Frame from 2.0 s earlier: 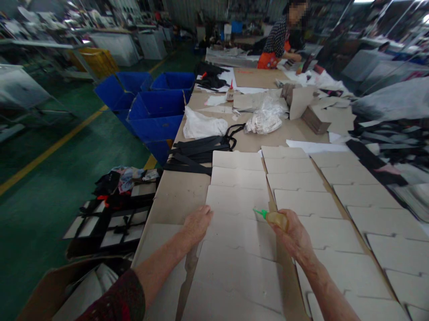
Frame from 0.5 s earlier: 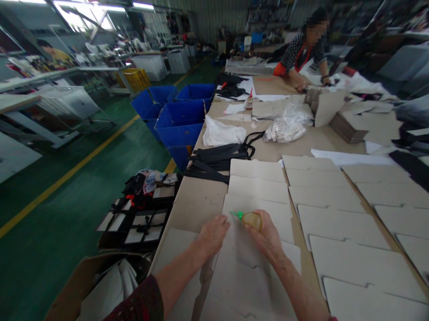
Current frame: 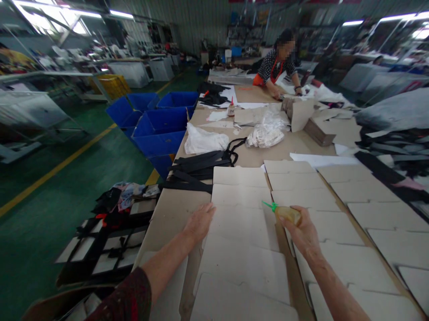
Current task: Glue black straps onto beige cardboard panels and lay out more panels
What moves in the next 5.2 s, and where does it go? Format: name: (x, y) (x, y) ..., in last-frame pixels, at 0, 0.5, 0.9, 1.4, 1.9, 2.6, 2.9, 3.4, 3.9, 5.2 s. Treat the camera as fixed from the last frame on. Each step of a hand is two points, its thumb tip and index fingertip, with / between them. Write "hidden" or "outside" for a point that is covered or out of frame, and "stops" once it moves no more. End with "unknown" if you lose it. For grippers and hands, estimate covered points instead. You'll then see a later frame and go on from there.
glue bottle with green nozzle: (286, 214) (277, 210) (280, 208) (258, 204) (237, 205) (235, 202) (264, 188) (270, 184) (267, 178) (233, 180)
left hand: (210, 218)/(215, 212) (210, 217)/(216, 213) (210, 217)/(216, 213) (209, 217)/(216, 213) (209, 216)/(216, 212) (209, 216)/(216, 212) (209, 213)/(214, 206) (213, 195)/(220, 192) stops
right hand: (283, 216)/(291, 209) (276, 213)/(279, 206) (280, 211)/(282, 205) (254, 207)/(260, 198) (238, 208)/(237, 200) (235, 207)/(236, 199) (259, 190)/(267, 184) (267, 185)/(272, 180) (267, 181)/(269, 175) (234, 183)/(234, 177)

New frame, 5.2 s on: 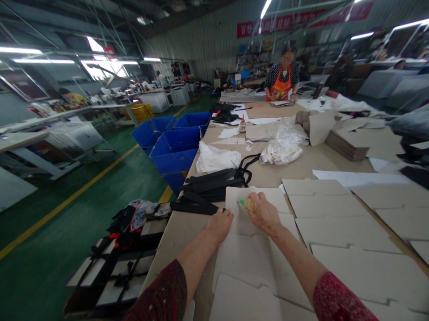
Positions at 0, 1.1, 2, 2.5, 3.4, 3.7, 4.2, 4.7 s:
left hand: (227, 221)/(233, 219) (243, 231)/(242, 224) outside unknown

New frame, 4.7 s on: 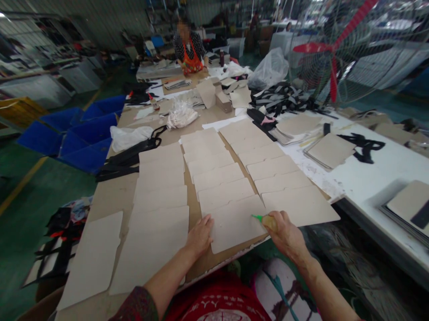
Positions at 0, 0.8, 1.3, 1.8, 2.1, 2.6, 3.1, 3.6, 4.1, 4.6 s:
glue bottle with green nozzle: (268, 222) (259, 206) (254, 198) (257, 194) (254, 195) (251, 194) (221, 204) (222, 202) (230, 191) (243, 177)
left hand: (209, 239)/(213, 222) (208, 240)/(213, 222) (207, 240)/(212, 216) (209, 231)/(211, 215) (205, 224)/(212, 216) (205, 224)/(212, 216) (207, 225)/(212, 216) (207, 224)/(212, 217) (204, 224)/(209, 215) (199, 199)/(203, 194)

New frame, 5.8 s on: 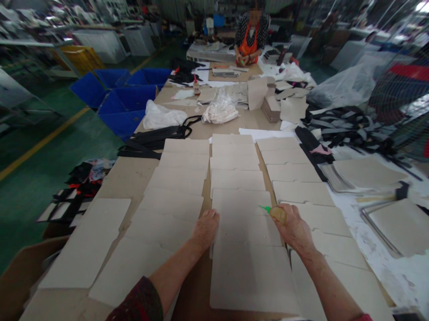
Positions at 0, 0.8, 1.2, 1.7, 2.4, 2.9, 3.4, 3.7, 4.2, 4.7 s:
glue bottle with green nozzle: (278, 214) (236, 212) (240, 212) (261, 196) (265, 186) (268, 186) (258, 184) (234, 186) (233, 183) (243, 176)
left hand: (215, 223)/(220, 219) (217, 222)/(220, 219) (217, 222)/(220, 219) (213, 220)/(217, 215) (213, 199)/(217, 197) (214, 199)/(217, 196) (214, 198)/(217, 195) (216, 196)/(217, 194) (215, 196)/(218, 195) (213, 194)/(215, 195)
right hand: (276, 216)/(279, 209) (238, 215)/(236, 207) (240, 216)/(239, 207) (256, 197)/(263, 190) (265, 189)/(266, 182) (267, 189)/(268, 182) (254, 185)/(259, 178) (234, 189)/(235, 181) (233, 186)/(233, 179) (239, 178)/(246, 172)

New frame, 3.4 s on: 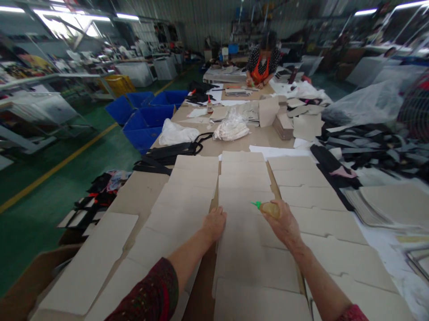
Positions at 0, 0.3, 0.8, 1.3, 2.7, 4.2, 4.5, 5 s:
glue bottle with green nozzle: (269, 210) (242, 210) (241, 206) (253, 199) (272, 186) (238, 185) (239, 184) (245, 177)
left hand: (220, 221)/(224, 218) (222, 219)/(224, 216) (221, 218)/(224, 217) (219, 217)/(221, 217) (223, 201)/(228, 198) stops
right hand: (265, 211)/(270, 203) (242, 214)/(244, 205) (241, 210)/(241, 202) (248, 201)/(255, 194) (272, 189)/(273, 181) (237, 188)/(238, 181) (239, 187)/(239, 181) (240, 181)/(245, 174)

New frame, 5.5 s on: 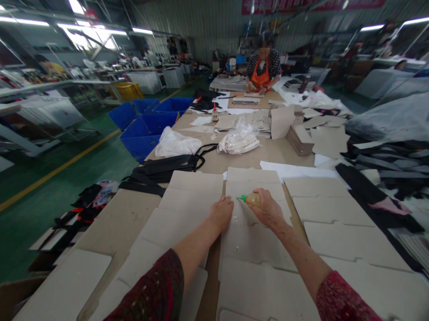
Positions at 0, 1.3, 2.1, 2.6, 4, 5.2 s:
glue bottle with green nozzle: (253, 200) (294, 194) (290, 197) (287, 192) (279, 177) (248, 175)
right hand: (251, 203)/(254, 194) (289, 197)/(295, 189) (290, 201)/(291, 194) (284, 195)/(288, 188) (277, 179)/(280, 173) (248, 179)/(249, 171)

